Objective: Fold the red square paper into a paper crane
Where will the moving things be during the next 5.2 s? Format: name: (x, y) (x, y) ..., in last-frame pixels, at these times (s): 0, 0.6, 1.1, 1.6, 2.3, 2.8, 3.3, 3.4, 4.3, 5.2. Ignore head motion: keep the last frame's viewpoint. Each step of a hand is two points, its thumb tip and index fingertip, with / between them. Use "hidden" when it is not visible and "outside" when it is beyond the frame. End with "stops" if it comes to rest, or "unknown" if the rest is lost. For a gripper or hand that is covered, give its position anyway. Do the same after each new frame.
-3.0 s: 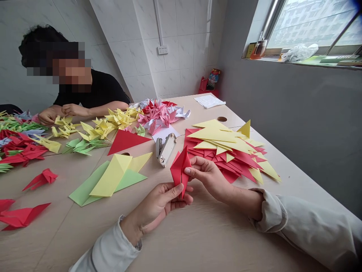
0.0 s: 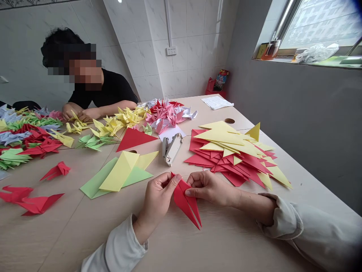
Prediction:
red folded paper crane base: (186, 198) (185, 197) (184, 190) (183, 180) (185, 195) (184, 192) (183, 189) (184, 191) (182, 190) (175, 192)
left hand: (181, 176)/(177, 188) (165, 166)/(172, 170) (176, 171)/(178, 169) (181, 175)/(183, 171) (187, 188)/(183, 176) (202, 256)/(197, 198) (187, 236)/(189, 192) (184, 223)/(186, 191) (167, 196)/(177, 199) (162, 188)/(166, 189)
right hand: (186, 195)/(190, 194) (185, 193)/(191, 193) (184, 187)/(191, 186) (189, 175)/(191, 179) (189, 178)/(197, 181) (194, 179)/(185, 177) (200, 225)/(184, 183) (195, 216)/(183, 183) (191, 192)/(182, 187) (186, 200)/(173, 205)

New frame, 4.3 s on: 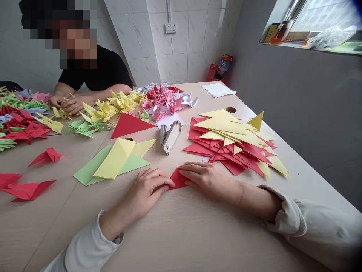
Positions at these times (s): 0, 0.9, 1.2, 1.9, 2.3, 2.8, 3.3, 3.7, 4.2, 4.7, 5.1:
red folded paper crane base: (180, 178) (173, 179) (173, 180) (180, 177) (181, 177) (178, 179) (182, 179) (188, 176) (185, 177) stops
left hand: (165, 184)/(174, 187) (159, 175)/(163, 177) (158, 179)/(164, 186) (158, 185)/(167, 195) (158, 186)/(166, 196) (159, 186)/(166, 194) (161, 187)/(172, 191) (165, 188)/(174, 191) (166, 186)/(177, 185) (175, 184)/(185, 183) (173, 185)/(183, 187)
right hand: (189, 180)/(180, 175) (184, 187)/(170, 193) (181, 188)/(164, 193) (195, 185)/(189, 189) (205, 167)/(199, 174) (182, 174)/(178, 180) (191, 175)/(181, 172) (213, 172)/(200, 166) (196, 183)/(188, 185) (193, 183)/(190, 183) (191, 176)/(192, 181)

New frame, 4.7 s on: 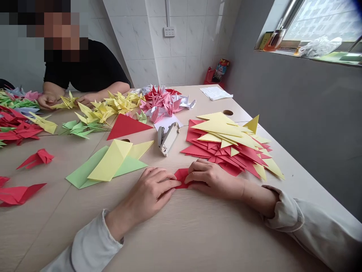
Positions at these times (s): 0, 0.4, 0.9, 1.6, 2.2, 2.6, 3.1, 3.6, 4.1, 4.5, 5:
red folded paper crane base: (183, 178) (181, 178) (179, 178) (180, 182) (180, 185) (179, 185) (179, 187) (181, 184) stops
left hand: (172, 187)/(182, 186) (171, 188)/(180, 189) (170, 191)/(187, 187) (171, 186)/(176, 178) (176, 191)/(181, 187) (175, 195)/(184, 199) (164, 200)/(176, 203) (174, 206)/(187, 200) (175, 207)/(189, 198) (176, 211)/(191, 201) (173, 207)/(190, 194)
right hand: (191, 185)/(187, 186) (189, 178)/(190, 184) (193, 176)/(191, 180) (189, 208)/(177, 215) (192, 187)/(188, 192) (189, 185)/(190, 187) (189, 185)/(191, 187) (189, 182)/(190, 186) (190, 182)/(190, 187) (200, 172)/(196, 175) (195, 182)/(192, 186)

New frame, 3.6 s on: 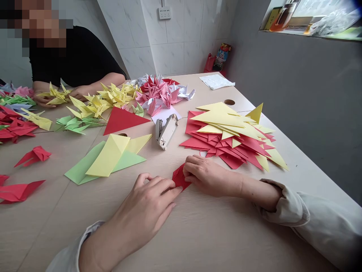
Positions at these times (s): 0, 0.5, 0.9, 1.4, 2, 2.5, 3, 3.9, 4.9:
left hand: (173, 200)/(186, 194) (174, 201)/(188, 192) (175, 205)/(190, 194) (172, 200)/(190, 187) (176, 200)/(188, 190) (177, 202)/(190, 187) (176, 194)/(186, 187) (166, 182)/(177, 185) (165, 184)/(174, 186)
right hand: (189, 175)/(189, 179) (190, 176)/(190, 180) (199, 165)/(196, 168) (194, 175)/(191, 180) (192, 174)/(193, 176) (196, 168)/(200, 168) (192, 175)/(183, 164) (185, 182)/(182, 183) (186, 175)/(189, 179)

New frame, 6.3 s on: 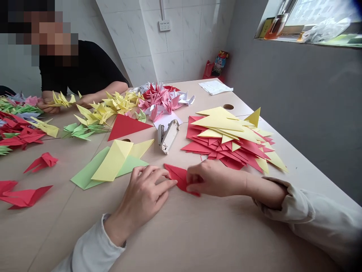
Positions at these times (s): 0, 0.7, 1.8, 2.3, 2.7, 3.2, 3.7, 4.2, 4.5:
red folded paper crane base: (182, 178) (176, 184) (178, 179) (173, 182) (171, 167) (170, 167) (171, 168) (172, 170) (173, 176)
left hand: (166, 184)/(178, 183) (173, 186)/(179, 182) (173, 189)/(181, 191) (169, 185)/(176, 178) (173, 174)/(171, 179) (172, 173)/(169, 178) (171, 173)/(170, 173) (170, 172)/(169, 169) (166, 173)/(168, 171)
right hand: (191, 189)/(193, 187) (187, 180)/(183, 184) (191, 171)/(185, 174) (183, 182)/(184, 184) (182, 171)/(180, 175) (180, 173)/(178, 176) (178, 172)/(179, 173) (176, 170)/(173, 169) (180, 169)/(174, 173)

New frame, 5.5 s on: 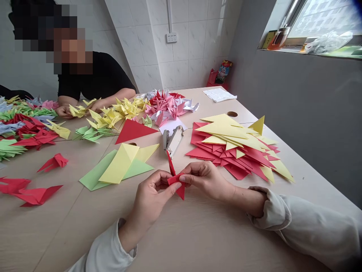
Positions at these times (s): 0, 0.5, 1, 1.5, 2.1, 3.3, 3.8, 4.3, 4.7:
red folded paper crane base: (176, 181) (177, 175) (171, 174) (170, 170) (170, 168) (174, 174) (177, 175) (181, 184) (181, 182)
left hand: (179, 184)/(175, 183) (178, 179)/(180, 182) (175, 176)/(184, 176) (174, 175)/(178, 175) (170, 172)/(175, 168) (175, 178)/(173, 182) (174, 178)/(173, 180) (171, 180)/(177, 183) (176, 180)/(178, 182)
right hand: (180, 178)/(181, 183) (184, 180)/(182, 176) (187, 175)/(180, 181) (179, 173)/(191, 179) (183, 174)/(180, 171) (186, 179)/(184, 183) (182, 174)/(175, 173) (185, 173)/(182, 180) (188, 176)/(187, 190)

